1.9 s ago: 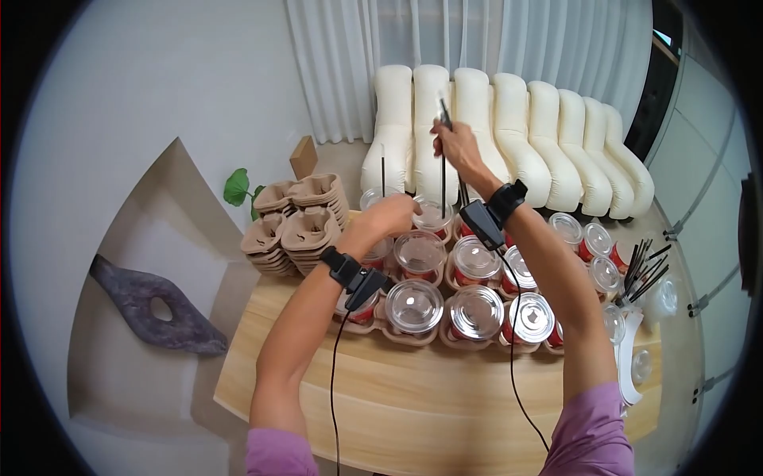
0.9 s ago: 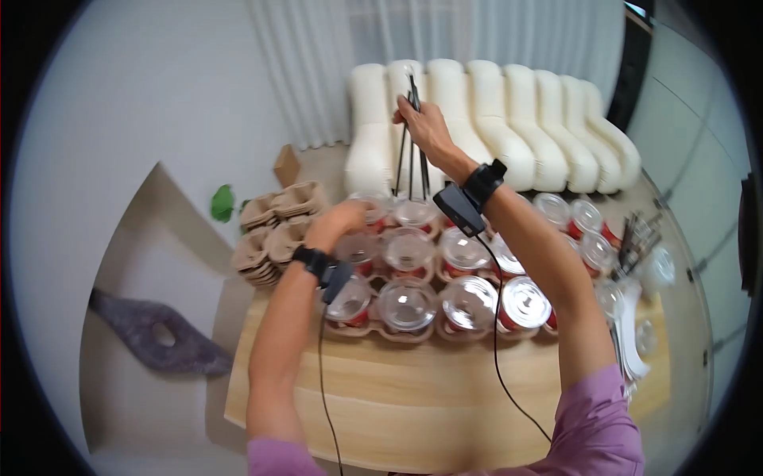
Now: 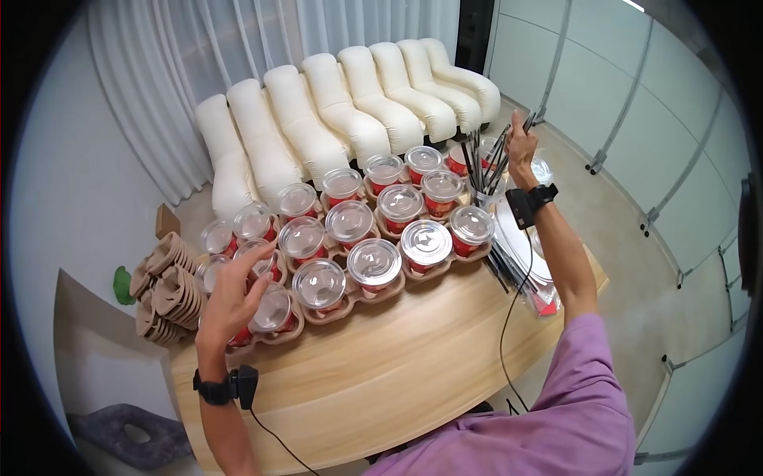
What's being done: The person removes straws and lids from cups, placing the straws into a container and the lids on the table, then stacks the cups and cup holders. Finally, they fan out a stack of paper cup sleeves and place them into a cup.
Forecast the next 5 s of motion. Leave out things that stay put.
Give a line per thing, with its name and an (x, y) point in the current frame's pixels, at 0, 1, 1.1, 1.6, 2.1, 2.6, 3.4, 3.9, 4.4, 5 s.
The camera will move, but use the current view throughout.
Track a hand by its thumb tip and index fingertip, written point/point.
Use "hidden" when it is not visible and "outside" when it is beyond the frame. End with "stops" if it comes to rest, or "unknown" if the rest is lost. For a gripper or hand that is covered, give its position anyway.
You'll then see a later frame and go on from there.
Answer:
left hand: (267, 279)/(269, 246) (322, 307)/(327, 277) (317, 313)/(320, 282) (228, 388)/(216, 365) (223, 391)/(212, 371) (266, 348)/(260, 326) (288, 360)/(284, 339) (388, 355)/(393, 335) (466, 296)/(471, 259) (467, 288)/(479, 249)
right hand: (514, 111)/(514, 135) (501, 144)/(520, 126) (505, 142)/(526, 123) (581, 206)/(586, 192) (587, 264)/(588, 255) (547, 237)/(546, 227) (501, 245)/(497, 239) (499, 239)/(499, 230) (471, 254)/(477, 218) (470, 249)/(477, 219)

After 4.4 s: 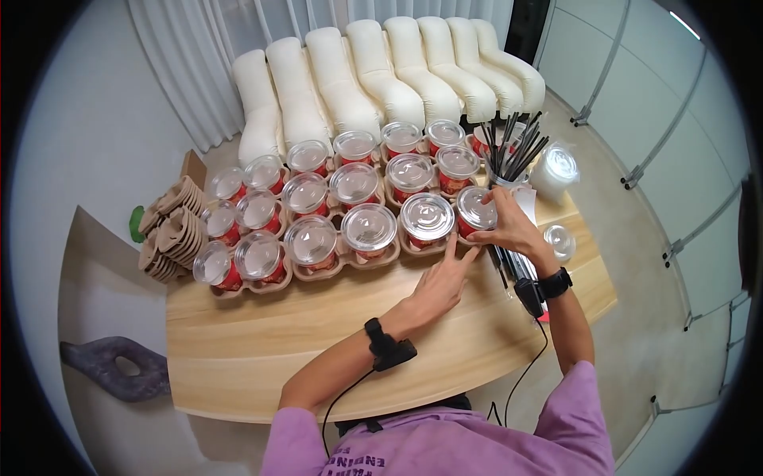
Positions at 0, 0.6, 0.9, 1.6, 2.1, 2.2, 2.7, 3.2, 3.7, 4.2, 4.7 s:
clear plastic cup: (475, 217) (475, 216) (475, 215) (497, 186) (454, 236) (436, 249) (409, 269) (397, 283) (394, 287) (202, 319) (182, 317)
clear plastic lid: (478, 207) (477, 207) (477, 206) (504, 179) (462, 226) (444, 238) (421, 253) (411, 262) (415, 243) (485, 286) (481, 274)
left hand: (460, 282)/(472, 243) (464, 274)/(483, 235) (461, 274)/(483, 237) (462, 272)/(488, 235) (450, 271)/(413, 218) (454, 272)/(408, 213) (431, 292)/(401, 241) (421, 306)/(391, 253) (412, 313)/(382, 256) (230, 342)/(190, 296) (198, 326)/(177, 307)
right hand: (472, 238)/(486, 201) (473, 233)/(486, 203) (472, 234)/(486, 205) (493, 207)/(514, 176) (454, 268)/(469, 221) (438, 281)/(453, 235) (415, 285)/(430, 246) (408, 283)/(418, 257) (421, 263)/(430, 253) (485, 279)/(487, 274) (487, 280)/(499, 256)

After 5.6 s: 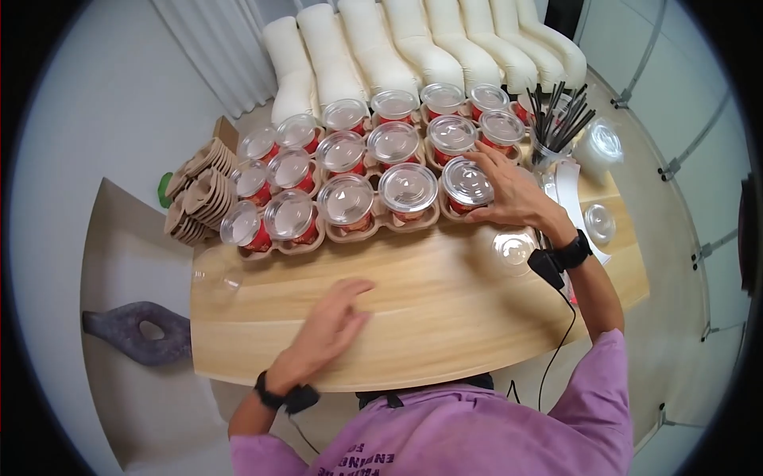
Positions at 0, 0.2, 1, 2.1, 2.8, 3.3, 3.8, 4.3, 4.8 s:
clear plastic cup: (466, 193) (466, 193) (465, 184) (459, 249) (420, 257) (229, 260) (181, 288) (210, 270) (211, 267)
clear plastic lid: (469, 181) (469, 181) (467, 174) (473, 231) (519, 242) (512, 250) stops
left hand: (366, 319)/(370, 284) (441, 277)/(451, 237) (456, 252)/(474, 209) (476, 283)/(456, 220) (428, 297)/(409, 220) (262, 287)/(214, 245) (194, 286)/(165, 277) (223, 289)/(192, 272) (307, 287)/(304, 259)
right hand: (473, 215)/(469, 154) (466, 217)/(462, 153) (466, 202)/(463, 152) (473, 240)/(471, 209) (530, 240)/(530, 239) (542, 245)/(549, 233) (518, 241)/(522, 232) (508, 249)/(511, 237) (448, 215)/(452, 180)

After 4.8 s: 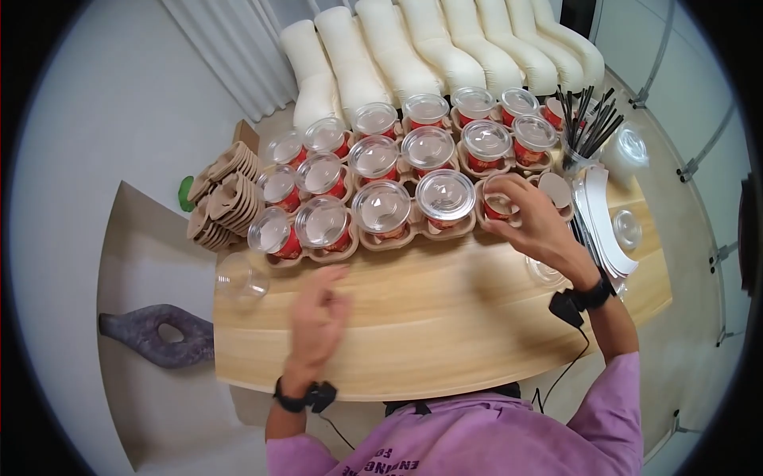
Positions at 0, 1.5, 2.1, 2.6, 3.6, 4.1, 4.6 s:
clear plastic cup: (445, 206) (455, 177) (452, 261) (468, 272) (224, 282) (215, 275) (237, 274)
clear plastic lid: (445, 194) (461, 167) (462, 246) (497, 228) (533, 253) stops
left hand: (344, 298)/(341, 270) (438, 271)/(424, 221) (473, 287)/(429, 212) (477, 311)/(448, 225) (235, 302)/(180, 291) (233, 282)/(206, 280) (332, 301)/(318, 267)
right hand: (489, 224)/(493, 188) (454, 199)/(462, 142) (452, 283)/(453, 229) (502, 228)/(483, 227) (570, 259)/(578, 238) (513, 258)/(515, 238) (448, 236)/(448, 210)

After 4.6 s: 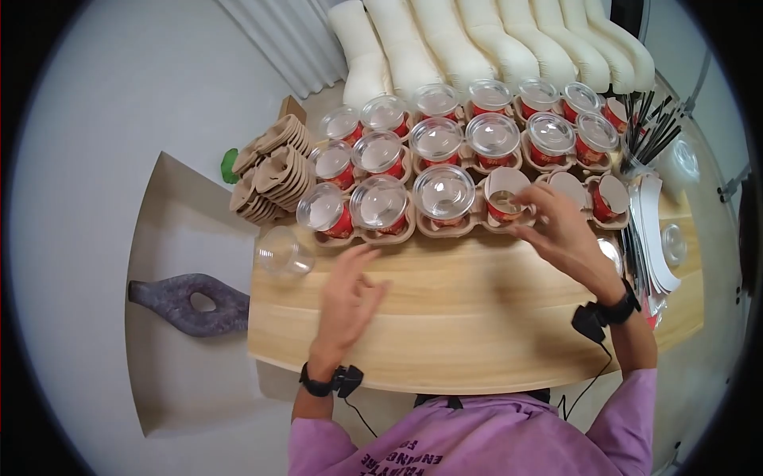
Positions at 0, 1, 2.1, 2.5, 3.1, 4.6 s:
clear plastic cup: (444, 203) (444, 203) (440, 194) (482, 205) (521, 266) (277, 250)
clear plastic lid: (444, 192) (444, 192) (441, 181) (489, 187) (572, 210) (593, 263)
left hand: (385, 287)/(374, 251) (438, 262)/(426, 222) (447, 247)/(430, 224) (456, 258)/(421, 208) (519, 303)/(501, 209) (287, 260)/(252, 254)
right hand: (514, 231)/(516, 204) (433, 216)/(449, 178) (436, 205)/(454, 170) (479, 222)/(504, 174) (590, 213)/(566, 214) (543, 259)/(548, 238)

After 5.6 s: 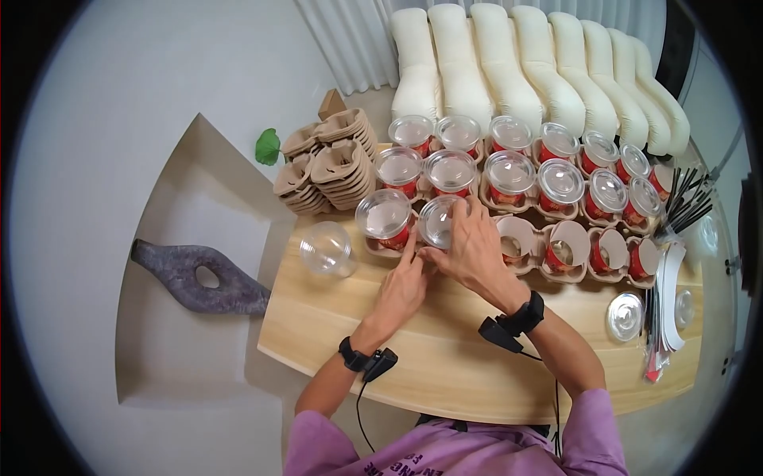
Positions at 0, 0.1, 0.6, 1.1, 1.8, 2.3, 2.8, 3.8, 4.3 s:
clear plastic cup: (445, 231) (444, 231) (444, 224) (463, 256) (468, 286) (410, 274) (316, 246) (324, 245) (324, 245)
clear plastic lid: (445, 221) (444, 222) (445, 215) (472, 245) (484, 267) (549, 244) (630, 289) (625, 307) (622, 317)
left hand: (420, 278)/(423, 249) (419, 276)/(425, 246) (427, 270)/(430, 249) (484, 294)/(441, 220) (481, 313)/(459, 235) (431, 306)/(380, 234) (325, 263)/(283, 243) (418, 300)/(413, 264) (418, 276)/(419, 257)
right hand: (431, 250)/(459, 209) (436, 246)/(457, 209) (440, 236)/(461, 201) (465, 273)/(487, 236) (490, 279)/(491, 255) (547, 247)/(531, 245) (629, 291)/(634, 278) (592, 300)/(600, 281) (394, 243)/(406, 207)

